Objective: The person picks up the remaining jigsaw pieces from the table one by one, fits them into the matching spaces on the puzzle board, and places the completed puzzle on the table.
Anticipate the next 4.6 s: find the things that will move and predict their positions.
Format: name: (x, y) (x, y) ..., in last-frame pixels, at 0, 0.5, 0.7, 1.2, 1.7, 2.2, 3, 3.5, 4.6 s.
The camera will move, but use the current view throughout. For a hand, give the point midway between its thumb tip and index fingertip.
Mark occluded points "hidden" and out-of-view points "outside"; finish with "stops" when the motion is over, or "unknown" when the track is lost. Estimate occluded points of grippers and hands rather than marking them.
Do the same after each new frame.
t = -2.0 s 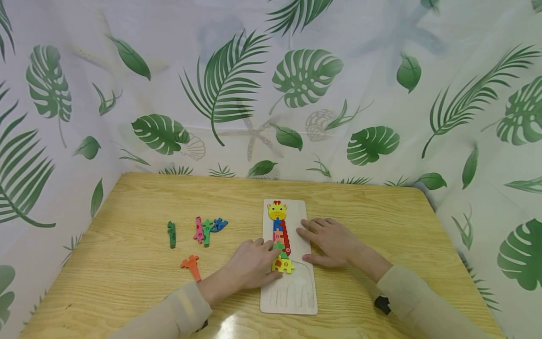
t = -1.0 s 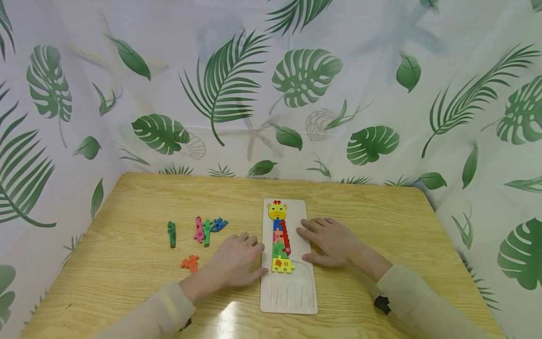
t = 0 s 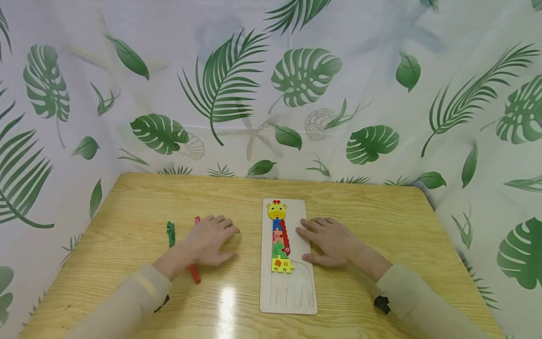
blue curved jigsaw piece: (219, 226) (219, 226) (219, 226) (218, 226) (219, 227) (222, 229) (228, 235) stops
left hand: (250, 236) (241, 228) (240, 225) (237, 223) (237, 224) (240, 225) (243, 232) stops

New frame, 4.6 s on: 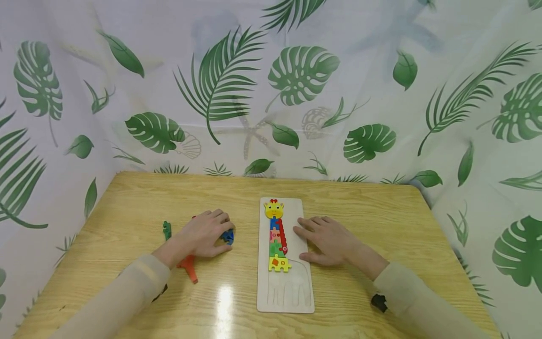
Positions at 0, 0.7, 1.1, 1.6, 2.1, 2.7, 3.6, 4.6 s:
blue curved jigsaw piece: (227, 236) (224, 237) (223, 238) (222, 239) (223, 240) (225, 241) (225, 243) (233, 246)
left hand: (245, 231) (238, 231) (235, 232) (233, 233) (234, 234) (236, 235) (238, 238) (245, 241)

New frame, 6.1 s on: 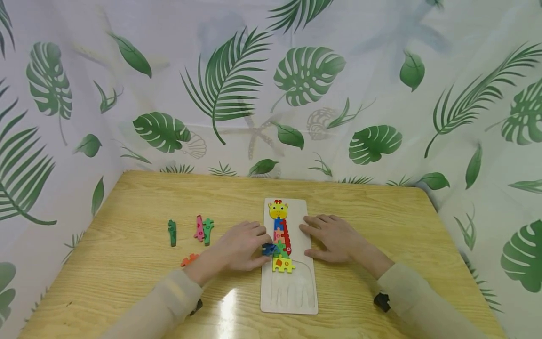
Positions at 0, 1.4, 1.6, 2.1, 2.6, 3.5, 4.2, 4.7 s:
blue curved jigsaw piece: (270, 250) (294, 262) (297, 264) (301, 268) stops
left hand: (280, 245) (301, 255) (303, 256) (306, 260) stops

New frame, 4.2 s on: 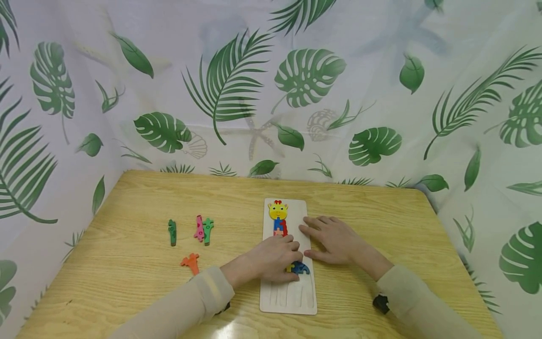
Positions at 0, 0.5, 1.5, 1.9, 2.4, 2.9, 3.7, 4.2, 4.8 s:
left hand: (306, 262) (306, 261) (294, 257) (283, 255) (269, 248) (254, 239) (230, 224) (222, 224) (215, 224)

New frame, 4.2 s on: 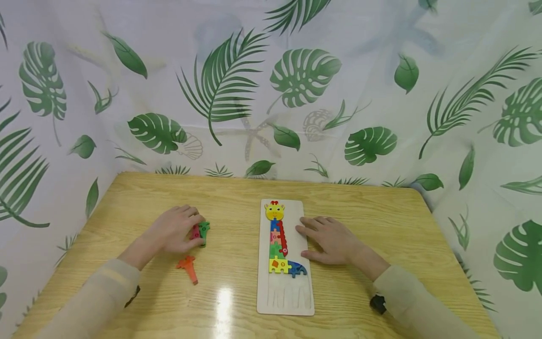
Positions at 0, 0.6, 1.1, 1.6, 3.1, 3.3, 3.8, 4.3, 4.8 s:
left hand: (218, 225) (211, 225) (210, 226) (209, 227) (204, 227) (203, 228) (201, 232) (205, 232) (204, 235)

